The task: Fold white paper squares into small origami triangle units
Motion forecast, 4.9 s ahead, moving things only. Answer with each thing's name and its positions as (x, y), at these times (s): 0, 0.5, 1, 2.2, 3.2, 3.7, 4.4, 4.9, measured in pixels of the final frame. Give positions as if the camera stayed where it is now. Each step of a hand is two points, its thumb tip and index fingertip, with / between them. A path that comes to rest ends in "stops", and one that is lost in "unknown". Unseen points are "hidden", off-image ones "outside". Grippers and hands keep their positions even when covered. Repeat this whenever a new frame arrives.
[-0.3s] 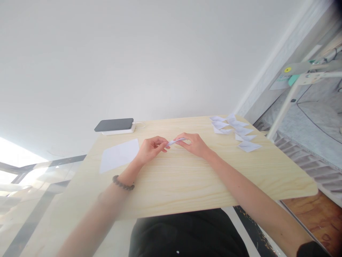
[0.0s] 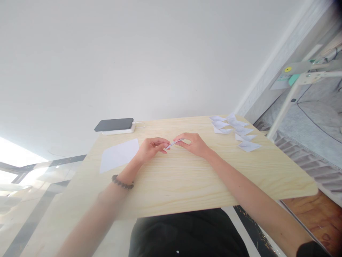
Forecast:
left hand: (168, 145)/(170, 144) (169, 147)/(172, 147) (169, 149)/(170, 149) (168, 145)/(168, 145) (168, 146)/(168, 146) (164, 142)/(163, 142) stops
right hand: (179, 143)/(176, 142) (179, 144)/(175, 143) (177, 146)/(175, 145) (177, 145)/(175, 143) (176, 145)/(173, 142) (181, 140)/(177, 145) (181, 138)/(180, 145) (181, 138)/(182, 146)

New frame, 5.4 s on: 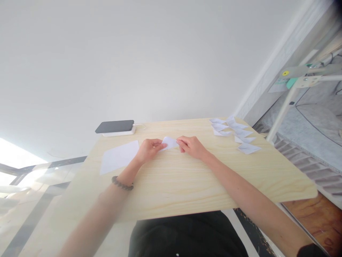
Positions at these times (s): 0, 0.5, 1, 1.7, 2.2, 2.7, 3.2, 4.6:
white paper being folded into an origami unit: (169, 143) (166, 150) (166, 149) (171, 142) (171, 142) (172, 142) (174, 144) (170, 152)
left hand: (167, 145)/(167, 145) (166, 142)/(166, 144) (165, 141)/(166, 144) (169, 146)/(169, 140) (172, 151)/(170, 137) (174, 153)/(170, 137) (167, 138)/(174, 144) (169, 142)/(171, 143)
right hand: (179, 142)/(177, 147) (176, 146)/(174, 150) (178, 143)/(182, 152) (182, 138)/(185, 145) (179, 144)/(182, 148) (179, 146)/(182, 149) (176, 144)/(181, 150) (175, 146)/(178, 151)

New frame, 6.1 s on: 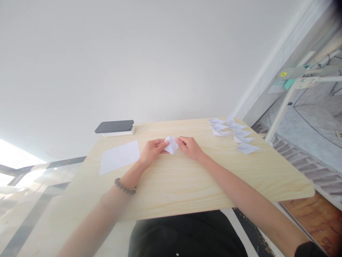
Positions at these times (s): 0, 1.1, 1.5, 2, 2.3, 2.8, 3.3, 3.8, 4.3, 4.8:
white paper being folded into an origami unit: (171, 145) (171, 145) (169, 144) (168, 152) (167, 155) (169, 152) (168, 150) (168, 147) stops
left hand: (169, 144)/(172, 143) (168, 142)/(174, 147) (170, 147)/(171, 147) (168, 143)/(169, 145) (168, 145)/(169, 146) (169, 149)/(170, 141) (170, 155)/(169, 146) (167, 152)/(166, 146) (166, 150)/(161, 151) (168, 151)/(161, 151)
right hand: (177, 140)/(183, 147) (177, 140)/(183, 147) (176, 141)/(182, 148) (173, 146)/(179, 152) (173, 149)/(179, 154) (175, 149)/(181, 152) (177, 148)/(172, 149) (177, 148)/(175, 149) (179, 147)/(177, 150) (179, 148)/(184, 153)

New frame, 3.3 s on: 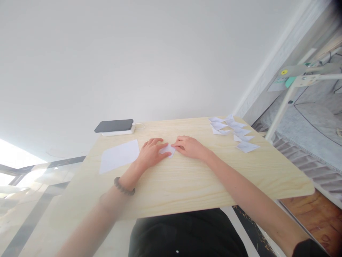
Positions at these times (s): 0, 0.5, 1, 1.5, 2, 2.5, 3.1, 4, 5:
left hand: (170, 154)/(169, 145) (167, 151)/(166, 145) (166, 149)/(161, 150) (168, 150)/(161, 150) (169, 150)/(161, 146) (169, 150)/(168, 139) (169, 150)/(167, 139) (169, 150)/(166, 142) (167, 149)/(165, 144)
right hand: (177, 147)/(172, 148) (177, 147)/(175, 148) (179, 146)/(177, 149) (179, 147)/(184, 152) (178, 146)/(180, 150) (177, 145)/(178, 149) (176, 145)/(171, 142) (176, 145)/(172, 144) (179, 145)/(178, 146)

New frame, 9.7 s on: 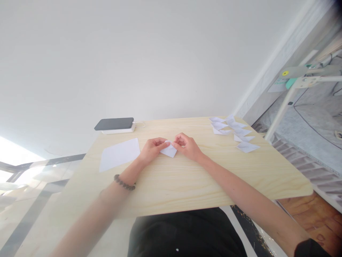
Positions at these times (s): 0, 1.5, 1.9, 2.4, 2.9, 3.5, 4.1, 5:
white paper being folded into an origami unit: (169, 149) (170, 148) (170, 148) (171, 148) (170, 147) (167, 146) (166, 152) (168, 140)
left hand: (169, 143)/(170, 144) (170, 146)/(172, 145) (170, 148)/(171, 147) (169, 148)/(171, 147) (169, 150)/(172, 145) (169, 147)/(172, 144) (169, 150)/(171, 147) (168, 143)/(171, 144)
right hand: (174, 145)/(176, 143) (174, 145)/(180, 152) (174, 146)/(180, 152) (176, 144)/(182, 151) (175, 144)/(180, 151) (175, 145)/(177, 152) (172, 150)/(178, 156) (176, 142)/(178, 149)

